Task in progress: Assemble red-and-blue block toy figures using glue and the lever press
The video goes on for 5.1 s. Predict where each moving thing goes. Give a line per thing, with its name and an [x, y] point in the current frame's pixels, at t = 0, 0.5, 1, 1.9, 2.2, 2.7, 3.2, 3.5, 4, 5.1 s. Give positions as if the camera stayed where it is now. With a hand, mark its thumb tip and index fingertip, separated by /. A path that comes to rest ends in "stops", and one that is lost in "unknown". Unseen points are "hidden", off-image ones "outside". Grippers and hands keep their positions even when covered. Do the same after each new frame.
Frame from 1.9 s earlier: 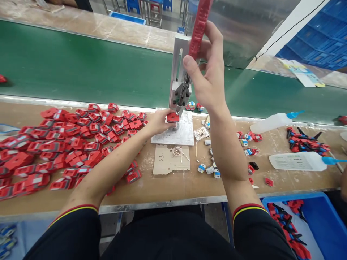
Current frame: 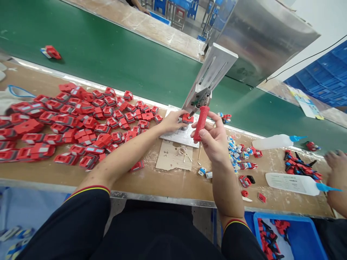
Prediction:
red press lever handle: [201, 124] [194, 120] stops
red toy torso block: hidden hidden [158, 119] [150, 136] [169, 135] [166, 140] [171, 142] [174, 147] [173, 152] [172, 151]
thin wooden glue swab: [188, 156] [188, 156] [188, 156] [185, 154] [182, 149] [190, 150] [198, 143] [191, 146] [183, 148] [188, 147]
left hand: [186, 125]/[190, 116] [184, 125]/[188, 118] [158, 126]/[165, 118] [150, 135]/[154, 126] [170, 124]/[173, 130] [168, 135]/[164, 135] [177, 149]/[173, 139] [181, 152]/[176, 144] [182, 154]/[180, 149] [180, 152]/[179, 148]
right hand: [195, 130]/[202, 112] [184, 125]/[184, 123] [208, 142]/[206, 136] [184, 152]/[181, 154] [184, 149]/[181, 152] [190, 147]/[192, 149] [204, 142]/[209, 144] [199, 145]/[203, 147] [188, 147]/[192, 150] [195, 147]/[199, 151]

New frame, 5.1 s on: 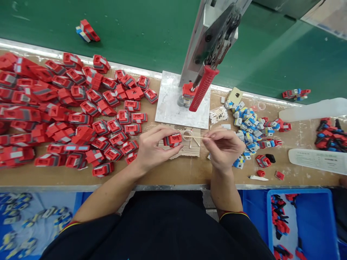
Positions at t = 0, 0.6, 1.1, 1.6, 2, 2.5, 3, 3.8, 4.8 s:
red toy torso block: [172, 140] [169, 131] [175, 135] [177, 136] [176, 136] [175, 136] [173, 135] [172, 130] [172, 136]
blue-white-yellow toy waist block: hidden hidden hidden hidden hidden hidden hidden [227, 126] [177, 140]
thin wooden glue swab: [194, 137] [191, 132] [197, 137] [188, 139] [188, 138] [191, 137] [204, 134] [195, 141] [195, 141]
left hand: [183, 141]/[181, 135] [181, 139]/[172, 126] [181, 139]/[180, 131] [181, 139]/[184, 133] [180, 139]/[182, 133] [177, 137]/[181, 132] [177, 136]/[180, 132] [177, 139]/[173, 124] [183, 147]/[183, 130]
right hand: [205, 137]/[210, 141] [193, 132]/[193, 135] [206, 136]/[212, 139] [192, 138]/[199, 140] [194, 137]/[199, 140] [197, 135]/[202, 139] [207, 134]/[212, 139] [225, 130]/[220, 126] [180, 143]/[170, 141]

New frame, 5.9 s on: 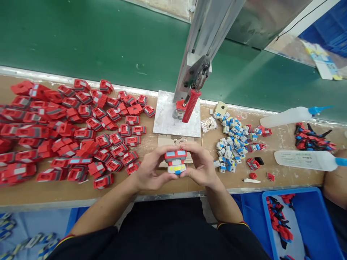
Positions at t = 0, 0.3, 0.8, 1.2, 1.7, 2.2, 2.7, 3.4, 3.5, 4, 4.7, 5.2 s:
red press lever handle: [190, 106] [190, 106] [201, 110] outside outside outside outside outside outside outside [238, 52] [202, 111]
red-and-blue toy figure: [180, 106] [180, 106] [183, 106] [183, 105] [180, 128] [203, 150] [210, 148] [197, 122] [198, 124] [197, 125] stops
red toy torso block: [176, 156] [158, 130] [165, 113] [166, 114] [166, 139] [176, 155] [174, 144] [170, 103] [173, 103] [185, 105] stops
blue-white-yellow toy waist block: [176, 169] [163, 134] [162, 137] [161, 140] [160, 144] [168, 161] [166, 152] [168, 110] [172, 109] [183, 111] [181, 109] hidden
left hand: [179, 181]/[179, 148] [168, 140]/[171, 123] [169, 121]/[178, 117] [171, 122]/[181, 114] [162, 150]/[178, 133] [168, 171]/[187, 138] [167, 160]/[184, 128] [172, 117]/[171, 99] [174, 116]/[173, 99] [182, 115]/[183, 101] stops
right hand: [177, 180]/[178, 148] [190, 151]/[192, 129] [198, 157]/[187, 133] unknown

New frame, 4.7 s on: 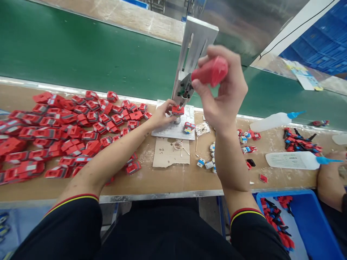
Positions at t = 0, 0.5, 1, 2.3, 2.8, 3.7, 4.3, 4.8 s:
red press lever handle: [209, 73] [191, 115] [191, 113] [183, 111] stops
red-and-blue toy figure: [189, 128] [189, 128] [189, 128] [189, 128] [191, 127] [188, 178] [185, 179] [195, 182]
left hand: [177, 119]/[175, 108] [179, 119]/[176, 109] [179, 118]/[176, 109] [174, 121]/[177, 109] [159, 137]/[161, 131] [189, 197]/[188, 166] [188, 198]/[186, 167] [205, 199]/[203, 173]
right hand: [191, 78]/[200, 54] [182, 115]/[183, 106] [183, 121]/[189, 109] [190, 129]/[193, 117] [191, 132]/[190, 126] [187, 197]/[189, 167] [186, 199]/[185, 169] [218, 188]/[196, 177]

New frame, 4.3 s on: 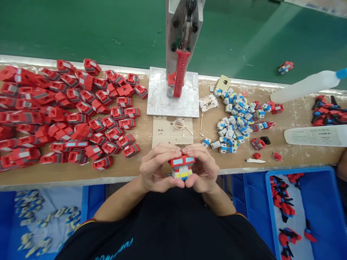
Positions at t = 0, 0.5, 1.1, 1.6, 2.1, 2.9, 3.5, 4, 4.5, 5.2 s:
red-and-blue toy figure: [182, 167] [195, 170] [207, 171] [202, 178] [194, 178] [197, 159] [203, 152] [205, 153] [202, 158] [174, 188]
left hand: [187, 188]/[184, 152] [208, 189]/[207, 159] [231, 182]/[222, 149] [219, 189]/[216, 165] [205, 195]/[197, 171] unknown
right hand: [185, 189]/[184, 154] [226, 175]/[199, 161] [215, 156]/[196, 149] [221, 158]/[206, 166] [218, 166]/[193, 173] [225, 139]/[199, 151] [213, 133]/[208, 143] [215, 137]/[208, 145] [207, 143]/[201, 150] unknown

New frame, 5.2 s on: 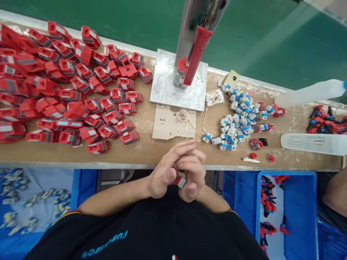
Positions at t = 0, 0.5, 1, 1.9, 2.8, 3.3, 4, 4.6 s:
red-and-blue toy figure: [180, 178] [179, 180] [178, 182] hidden hidden [167, 111] [152, 89] [168, 62]
red toy torso block: [182, 65] [182, 65] [182, 65] [184, 65] [168, 75] [211, 110] [223, 68] [222, 52]
blue-white-yellow toy waist block: [181, 74] [181, 74] [181, 74] [184, 75] [167, 87] [198, 124] [213, 75] [220, 54]
left hand: [173, 179]/[195, 148] [177, 211]/[195, 160] [187, 207]/[192, 164] [181, 80]/[182, 63] [171, 79]/[158, 94] [191, 105]/[188, 108] [152, 83]/[159, 77] [177, 76]/[172, 54]

